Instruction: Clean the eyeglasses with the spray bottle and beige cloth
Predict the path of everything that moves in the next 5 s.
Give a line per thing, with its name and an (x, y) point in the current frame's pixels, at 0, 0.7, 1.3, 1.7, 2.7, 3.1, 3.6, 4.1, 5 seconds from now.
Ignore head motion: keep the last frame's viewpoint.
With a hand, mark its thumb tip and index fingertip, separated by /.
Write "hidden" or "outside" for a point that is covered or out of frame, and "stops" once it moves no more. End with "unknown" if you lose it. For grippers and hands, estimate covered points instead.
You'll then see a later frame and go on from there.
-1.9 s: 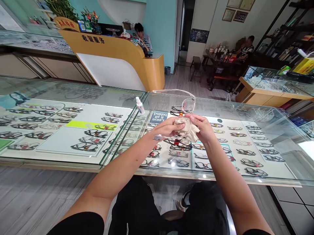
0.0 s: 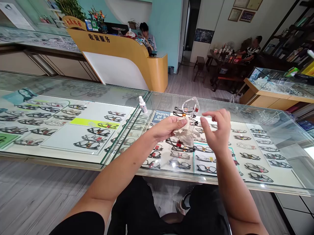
clear-framed eyeglasses: (189, 117) (193, 119) (192, 118) (192, 117) (194, 116) (192, 117) (192, 115) (191, 117) (214, 112)
beige cleaning cloth: (184, 131) (188, 130) (189, 129) (191, 129) (191, 129) (189, 128) (191, 128) (190, 128) (188, 113)
left hand: (189, 121)/(189, 129) (193, 124)/(185, 129) (195, 124)/(185, 133) (194, 130)/(190, 131) (192, 122)/(191, 124) (194, 127)/(193, 122) (192, 127)/(193, 122) (193, 124)/(193, 121) (186, 118)/(186, 112)
right hand: (201, 118)/(198, 116) (195, 121)/(191, 118) (194, 120)/(191, 116) (194, 119)/(190, 117) (195, 118)/(191, 116) (191, 119)/(187, 117) (194, 117)/(190, 117) (192, 119)/(189, 123) (217, 110)/(212, 112)

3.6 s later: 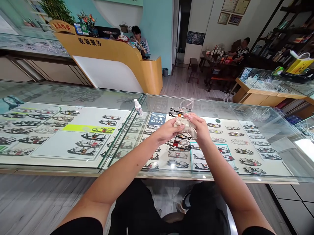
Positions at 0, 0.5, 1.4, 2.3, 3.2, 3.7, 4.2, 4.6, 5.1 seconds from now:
clear-framed eyeglasses: (185, 115) (185, 117) (206, 110) (194, 127) (185, 123) (186, 125) (184, 125) stops
beige cleaning cloth: (186, 127) (185, 127) (182, 113) (192, 123) (177, 111) (180, 115) (178, 116) (174, 116) (176, 114)
left hand: (187, 126)/(187, 121) (187, 123)/(188, 120) (181, 118)/(180, 113) (183, 132)/(193, 123) (178, 114)/(179, 114) (179, 119)/(181, 118) (181, 121)/(180, 118) (183, 118)/(179, 119) (179, 119)/(180, 113)
right hand: (188, 117)/(184, 117) (186, 119)/(184, 122) (208, 109)/(204, 111) (190, 119)/(188, 123) (185, 121)/(183, 124) (188, 118)/(188, 123) (183, 121)/(183, 126) (181, 123)/(180, 127) (183, 121)/(182, 127)

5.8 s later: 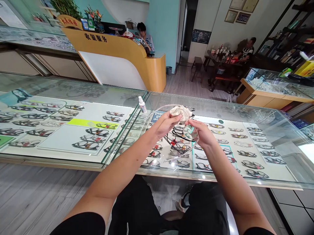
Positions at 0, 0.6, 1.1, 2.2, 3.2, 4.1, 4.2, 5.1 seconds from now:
clear-framed eyeglasses: (186, 123) (186, 123) (184, 123) (207, 107) (196, 112) hidden hidden hidden
left hand: (185, 116)/(185, 114) (185, 117)/(184, 115) (182, 110)/(181, 112) (177, 113)/(177, 105) (179, 118)/(180, 119) unknown
right hand: (188, 119)/(185, 124) (189, 118)/(186, 123) (187, 118)/(184, 123) (213, 107)/(208, 106) (216, 108)/(218, 101) unknown

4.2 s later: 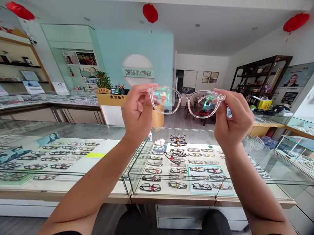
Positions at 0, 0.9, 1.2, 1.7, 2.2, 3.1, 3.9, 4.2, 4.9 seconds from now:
clear-framed eyeglasses: (185, 100) (202, 101) (206, 99) (192, 99) (185, 120) (178, 134) (175, 135) (176, 136) (172, 134)
left hand: (153, 96)/(157, 87) (156, 97)/(159, 85) (158, 99)/(164, 87) (154, 96)/(157, 84) (168, 119)/(169, 115) (169, 133)/(169, 132) (169, 131)/(169, 131) (171, 132)/(169, 131) (174, 134)/(173, 137)
right hand: (221, 104)/(212, 92) (231, 103)/(229, 91) (230, 101)/(234, 92) (231, 108)/(223, 92) (202, 116)/(197, 119) (187, 129)/(184, 132) (184, 133)/(180, 135) (185, 133)/(182, 136) (175, 142)/(174, 135)

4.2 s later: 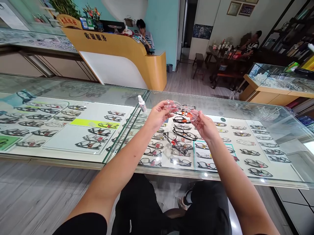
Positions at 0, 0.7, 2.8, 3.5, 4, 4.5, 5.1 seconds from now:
clear-framed eyeglasses: (182, 111) (177, 110) (185, 105) stops
shallow drawer with pink contents: hidden hidden (78, 189) (109, 167) (100, 166) (81, 178) (81, 178)
left hand: (174, 106)/(171, 104) (179, 111)/(177, 113) (60, 185)/(65, 190) (102, 166)/(107, 166) (102, 169)/(107, 167) (91, 186)/(96, 186) (88, 190)/(94, 188)
right hand: (199, 110)/(193, 112) (182, 125)/(180, 114) (182, 126)/(188, 128) (176, 142)/(179, 141) (179, 142)/(181, 141) (180, 141)/(183, 140) (200, 149)/(203, 148)

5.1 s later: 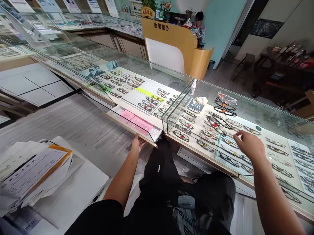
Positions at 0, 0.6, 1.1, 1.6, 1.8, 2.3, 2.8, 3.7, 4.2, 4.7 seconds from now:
clear-framed eyeglasses: (227, 99) (227, 99) (227, 99) (227, 99) (227, 99) (227, 99) (227, 99) (227, 100) (227, 105) (237, 88)
shallow drawer with pink contents: (136, 125) hidden hidden (133, 118) stops
right hand: (235, 135)/(236, 138) (234, 142)/(238, 148) (233, 143)/(241, 138) (236, 140)/(241, 138) (238, 140)/(242, 138) (238, 141)/(243, 139) (241, 127)/(241, 129) (227, 94)/(229, 98) (222, 96)/(228, 98) (233, 79)/(234, 83)

